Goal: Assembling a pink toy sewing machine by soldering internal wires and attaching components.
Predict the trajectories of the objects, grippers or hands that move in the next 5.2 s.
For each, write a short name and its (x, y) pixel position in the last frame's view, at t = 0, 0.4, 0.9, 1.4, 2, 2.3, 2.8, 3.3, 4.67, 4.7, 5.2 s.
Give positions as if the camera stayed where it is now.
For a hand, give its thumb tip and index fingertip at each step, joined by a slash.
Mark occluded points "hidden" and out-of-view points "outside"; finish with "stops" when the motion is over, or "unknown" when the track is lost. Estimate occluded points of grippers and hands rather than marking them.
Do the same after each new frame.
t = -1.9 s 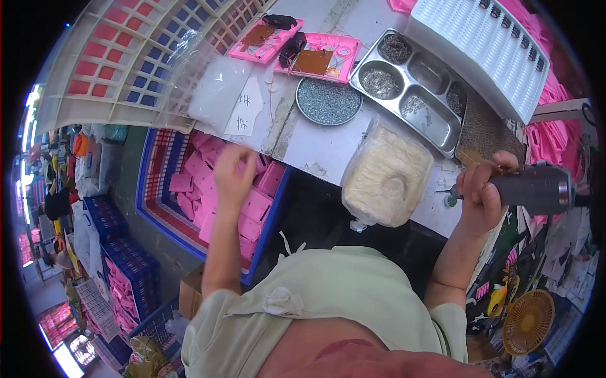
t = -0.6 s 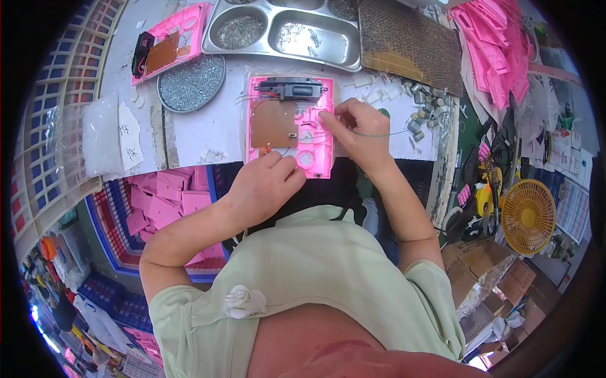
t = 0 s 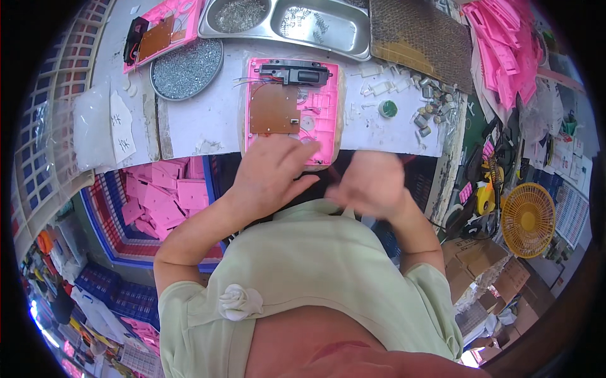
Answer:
pink toy housing with circuit board: (293, 112) (292, 110) (295, 111) (293, 113) (291, 117) (294, 117) (290, 113) (291, 113) (303, 100) stops
white plastic plunger piece: hidden hidden hidden hidden hidden hidden hidden hidden (354, 124) (350, 125) (363, 158)
left hand: (308, 172)/(311, 157) (268, 175)/(270, 165) (262, 202)/(262, 193) (257, 172)/(256, 162) (258, 178)/(258, 167) (260, 176)/(259, 167) (256, 171)/(254, 162) (257, 170)/(255, 160) (301, 115)/(315, 108) (298, 120)/(314, 114) (317, 119)/(318, 108)
right hand: (326, 192)/(343, 192) (299, 174)/(294, 144) (264, 174)/(261, 158) (381, 63)/(383, 56) unknown

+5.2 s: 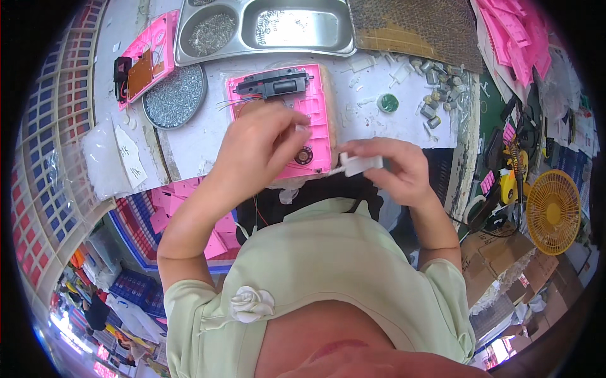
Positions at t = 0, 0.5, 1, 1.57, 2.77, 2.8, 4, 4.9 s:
white plastic plunger piece: (360, 165) (386, 144) (374, 137) (305, 134) hidden hidden hidden hidden
small silver motor: hidden hidden hidden hidden (396, 124) (379, 125) (445, 140) (396, 101)
left hand: (304, 131)/(305, 119) (313, 120)/(303, 119) (311, 126)/(308, 121) (278, 120)/(274, 117) (340, 129)/(337, 107) (362, 134)/(357, 110) (408, 33)/(403, 28) (354, 97)/(352, 90)
right hand: (362, 174)/(351, 150) (385, 155)/(383, 131) (373, 150)/(373, 127) (329, 144)/(313, 129) (395, 127)/(400, 109) (382, 134)/(385, 115) (432, 147)/(448, 127) (399, 112)/(396, 93)

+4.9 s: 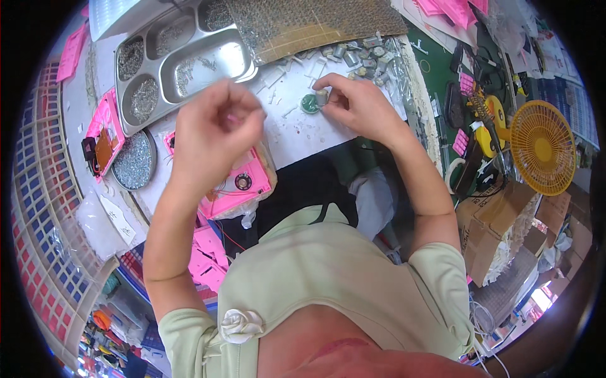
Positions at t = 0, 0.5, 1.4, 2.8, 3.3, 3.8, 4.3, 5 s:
small silver motor: (322, 97) (323, 92) (262, 180) (269, 123) (235, 138) (235, 137) (235, 137) hidden
left hand: (256, 117)/(254, 110) (258, 184)/(259, 175) (252, 190)/(242, 183) (231, 164)/(220, 153) (233, 181)/(230, 174) (188, 159)/(170, 147) (188, 164)/(183, 163) (189, 169)/(189, 174)
right hand: (329, 107)/(320, 89) (325, 115)/(313, 87) (264, 184)/(252, 146) (276, 132)/(268, 113) (249, 140)/(240, 127) (251, 136)/(243, 126) (251, 136)/(241, 125) (206, 148)/(194, 147)

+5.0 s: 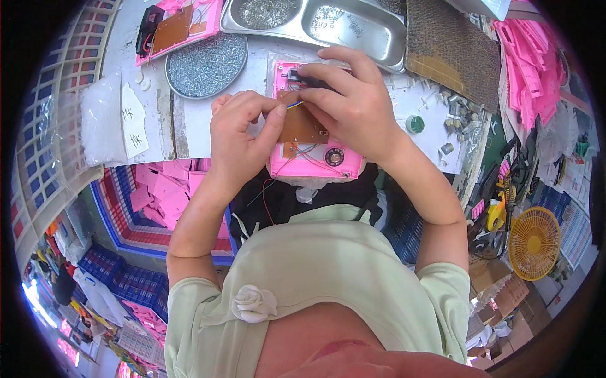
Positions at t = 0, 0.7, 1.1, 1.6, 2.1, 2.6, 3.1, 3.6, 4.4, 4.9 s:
black soldering iron: hidden hidden hidden hidden hidden hidden hidden hidden (497, 234) (413, 179)
left hand: (282, 110)/(276, 116) (273, 115)/(264, 124) (261, 115)/(255, 116) (266, 105)/(274, 83) (335, 111)/(343, 96) (330, 98)/(330, 97) (339, 107)/(339, 101) (327, 108)/(329, 105) (332, 111)/(331, 105) (338, 117)/(339, 112)
right hand: (314, 102)/(308, 93) (308, 107)/(308, 99) (319, 107)/(315, 97) (323, 107)/(321, 97) (361, 110)/(366, 103) (355, 106)/(362, 99) (351, 116)/(353, 107) (346, 112)/(346, 101) (504, 253)/(498, 252) (395, 176)/(411, 165)

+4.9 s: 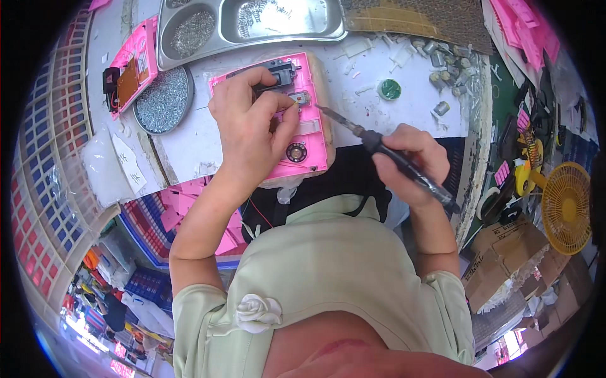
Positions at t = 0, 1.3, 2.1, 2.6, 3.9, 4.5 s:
black soldering iron: (393, 156) (390, 152) (388, 144) (382, 143) (378, 143) (392, 140)
right hand: (371, 157)/(385, 141) (370, 150)/(383, 136) (369, 142)/(384, 126) (363, 143)/(376, 127) (358, 140)/(373, 124) (375, 135)/(388, 122)

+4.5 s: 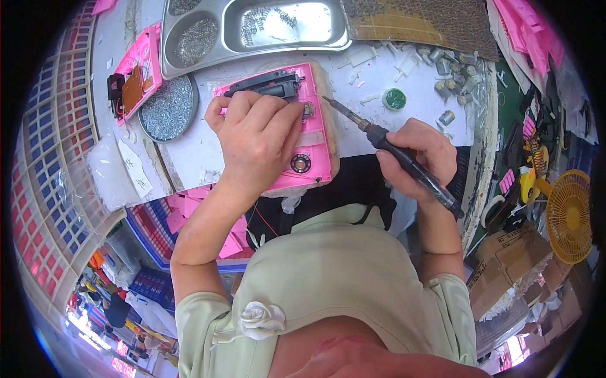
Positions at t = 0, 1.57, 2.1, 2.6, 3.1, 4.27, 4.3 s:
black soldering iron: (396, 152) (387, 131) (284, 86) (299, 93) (368, 142) (352, 150) (351, 150)
left hand: (296, 116)/(299, 107) (231, 123)/(227, 117) (260, 109)/(258, 101) (262, 113)/(257, 111) stops
right hand: (379, 147)/(393, 134) (370, 130)/(381, 106) (266, 109)/(249, 66) (280, 111)/(265, 69) (348, 143)/(354, 120) (338, 144)/(329, 135) (338, 144)/(329, 135)

